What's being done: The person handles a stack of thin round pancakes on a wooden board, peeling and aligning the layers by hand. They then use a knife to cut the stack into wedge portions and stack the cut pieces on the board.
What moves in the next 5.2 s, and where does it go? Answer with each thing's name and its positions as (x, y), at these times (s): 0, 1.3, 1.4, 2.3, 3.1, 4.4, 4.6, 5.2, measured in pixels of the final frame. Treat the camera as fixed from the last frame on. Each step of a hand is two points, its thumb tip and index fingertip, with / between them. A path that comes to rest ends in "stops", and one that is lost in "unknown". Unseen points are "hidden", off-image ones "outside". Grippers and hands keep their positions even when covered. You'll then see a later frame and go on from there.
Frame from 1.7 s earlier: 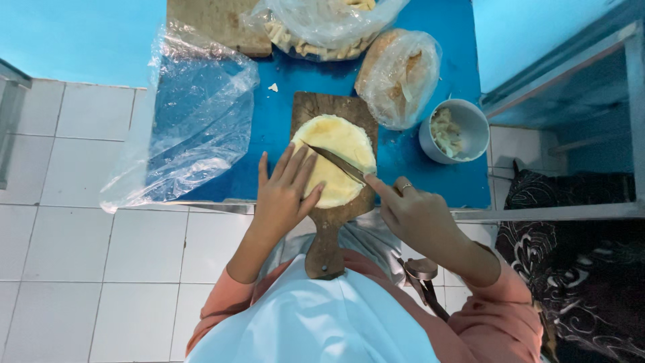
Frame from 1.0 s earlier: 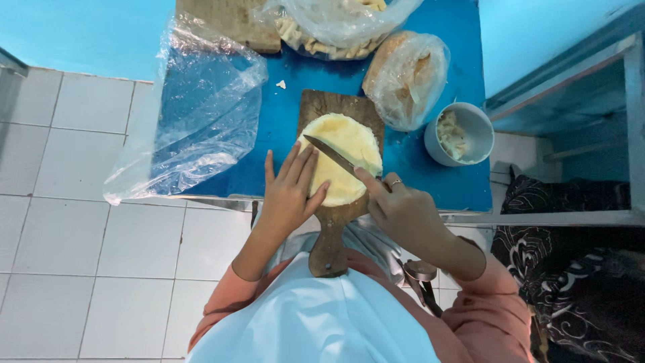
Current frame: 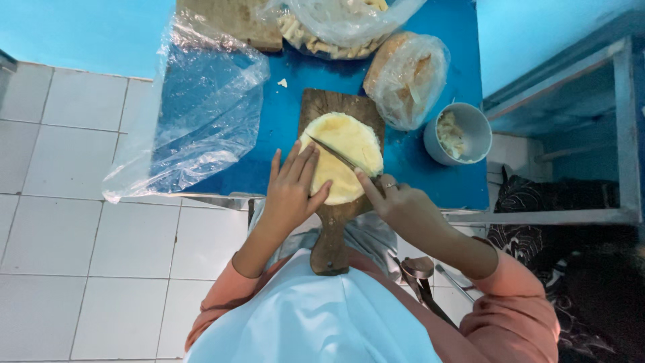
kitchen knife with wooden handle: (356, 169) (366, 159) (357, 165) (359, 167) (422, 164) (414, 171) stops
stack of thin pancakes: (340, 158) (340, 156) (341, 157) (344, 156) (338, 156) (338, 159) (339, 158) (327, 174)
left hand: (328, 183)/(314, 151) (326, 182)/(315, 150) (326, 183)/(315, 151) (329, 184)/(319, 152) (317, 159)/(289, 131) (318, 152)/(315, 130) (320, 148)/(312, 135) (313, 155)/(295, 126)
right hand: (385, 199)/(358, 168) (393, 189)/(372, 158) (383, 189)/(363, 159) (395, 197)/(363, 162) (430, 188)/(440, 157) (341, 141)/(329, 119) (340, 139)/(332, 120) (354, 133)/(356, 100)

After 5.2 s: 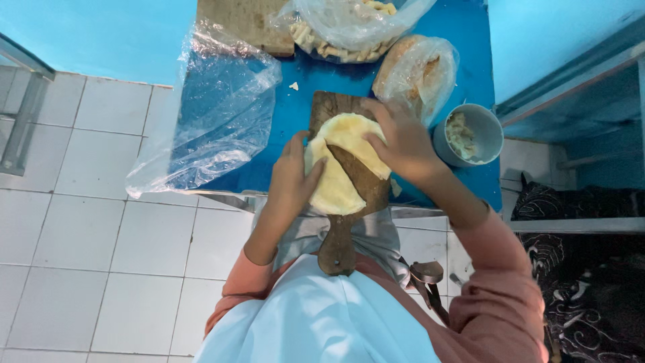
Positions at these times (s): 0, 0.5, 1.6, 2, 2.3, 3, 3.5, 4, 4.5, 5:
kitchen knife with wooden handle: (423, 172) (421, 172) (359, 168) (358, 169) (364, 173) (446, 184) (429, 179) (428, 183) (425, 189) (425, 189)
stack of thin pancakes: (338, 175) (337, 183) (338, 188) (337, 189) (337, 189) (332, 184) (324, 189) stops
left hand: (324, 157)/(307, 128) (321, 162)/(319, 141) (323, 167)/(319, 147) (322, 168)/(317, 149) (322, 167)/(317, 149) (319, 162)/(306, 151) (305, 172)/(291, 155) (308, 173)/(301, 154) (311, 169)/(304, 152) (316, 173)/(314, 159)
right hand: (365, 135)/(367, 103) (430, 197)/(431, 168) (371, 200)/(357, 166) (371, 203)/(357, 169) (380, 210)/(368, 175) (447, 202)/(471, 174) (426, 195)/(442, 161) (390, 143)/(389, 122) (383, 136)/(384, 108) (348, 136)/(335, 97)

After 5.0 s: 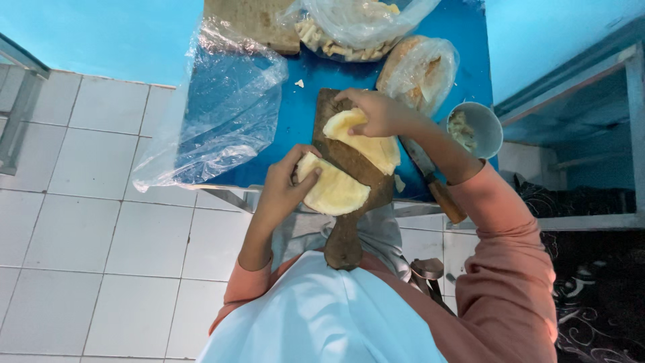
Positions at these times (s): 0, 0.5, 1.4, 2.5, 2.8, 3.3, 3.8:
stack of thin pancakes: (332, 189) (341, 183) (357, 166) (358, 169) (357, 168) (361, 167) (361, 164)
half-round stack of pancakes: (367, 140) (403, 122) (367, 152) hidden hidden hidden hidden
left hand: (319, 171)/(317, 157) (338, 173)/(337, 157) (342, 170)/(345, 146) (356, 166)/(355, 144) (352, 162)/(346, 149) (345, 202)/(361, 138) (347, 192)/(357, 141)
right hand: (348, 135)/(336, 97) (401, 117)/(396, 67) (384, 142)/(392, 101) (365, 186)/(358, 124) (367, 194)/(355, 125) (408, 204)/(432, 145) (429, 190)/(444, 148)

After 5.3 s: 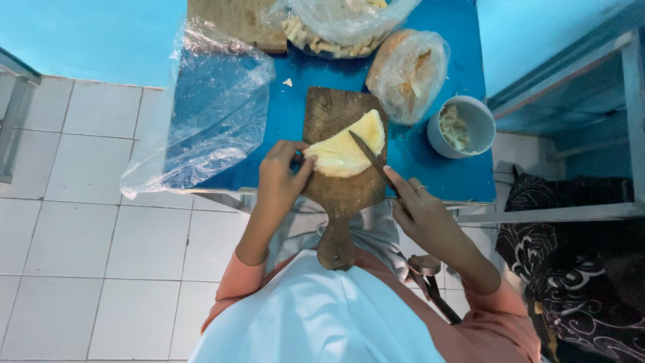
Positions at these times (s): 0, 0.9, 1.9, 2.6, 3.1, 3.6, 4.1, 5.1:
kitchen knife with wooden handle: (383, 173) (385, 172) (387, 171) (384, 174) (381, 169) (386, 159) (386, 158) (374, 154)
left hand: (311, 157)/(306, 148) (307, 153)/(307, 150) (322, 150)/(322, 143) (359, 178)/(353, 150) stops
right hand: (395, 205)/(390, 166) (399, 207)/(394, 168) (399, 206)/(395, 166) (396, 206)/(392, 166) (395, 204)/(385, 164) (403, 184)/(386, 150) (401, 184)/(385, 150) (388, 181)/(370, 147)

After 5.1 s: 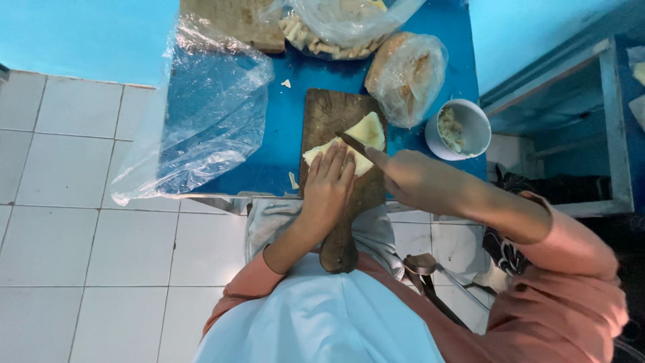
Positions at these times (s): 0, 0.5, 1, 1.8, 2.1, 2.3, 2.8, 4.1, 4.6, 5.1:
kitchen knife with wooden handle: (371, 155) (368, 157) (367, 156) (372, 159) (375, 163) (370, 163) (368, 166) (360, 169) (361, 170) (365, 172)
left hand: (354, 176)/(350, 154) (351, 175)/(349, 153) (346, 172)/(349, 159) (343, 174)/(351, 164) (342, 174)/(351, 161) (344, 177)/(352, 162) (340, 178)/(348, 163) (333, 179)/(343, 165) stops
right hand: (385, 182)/(367, 148) (387, 193)/(366, 151) (385, 193)/(366, 149) (384, 189)/(369, 156) (392, 193)/(374, 160) (381, 191)/(368, 158) (378, 194)/(364, 158) (372, 200)/(360, 164) stops

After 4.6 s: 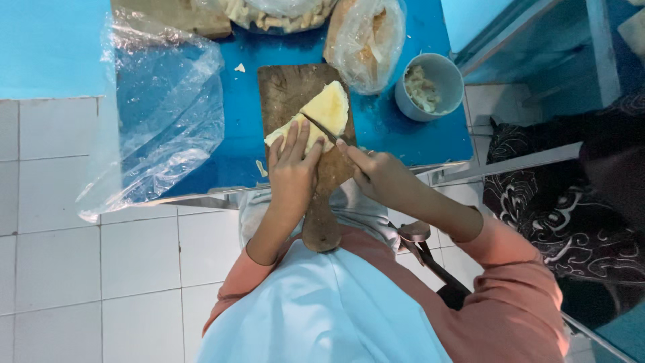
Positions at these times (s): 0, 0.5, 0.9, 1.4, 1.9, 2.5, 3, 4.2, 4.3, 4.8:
kitchen knife with wooden handle: (342, 145) (346, 147) (344, 146) (342, 148) (341, 150) (353, 160) (356, 161) (399, 143) stops
stack of thin pancakes: (313, 122) (315, 123) (316, 123) (314, 123) (315, 125) (316, 126) (316, 123) (319, 127) (319, 127) (312, 137)
left hand: (312, 157)/(320, 140) (313, 158)/(321, 142) (317, 160)/(323, 144) (311, 160)/(320, 144) (312, 159)/(319, 146) (315, 157)/(319, 144) (315, 156)/(320, 143) (314, 141)/(293, 120) (312, 143)/(290, 122) (312, 148)/(294, 115)
right hand: (357, 170)/(340, 141) (356, 171)/(343, 142) (354, 173)/(339, 143) (359, 174)/(342, 144) (360, 182)/(342, 146) (369, 191)/(354, 156) (375, 196)/(359, 160) (392, 160)/(402, 127) (389, 156)/(399, 121) (331, 128)/(293, 103)

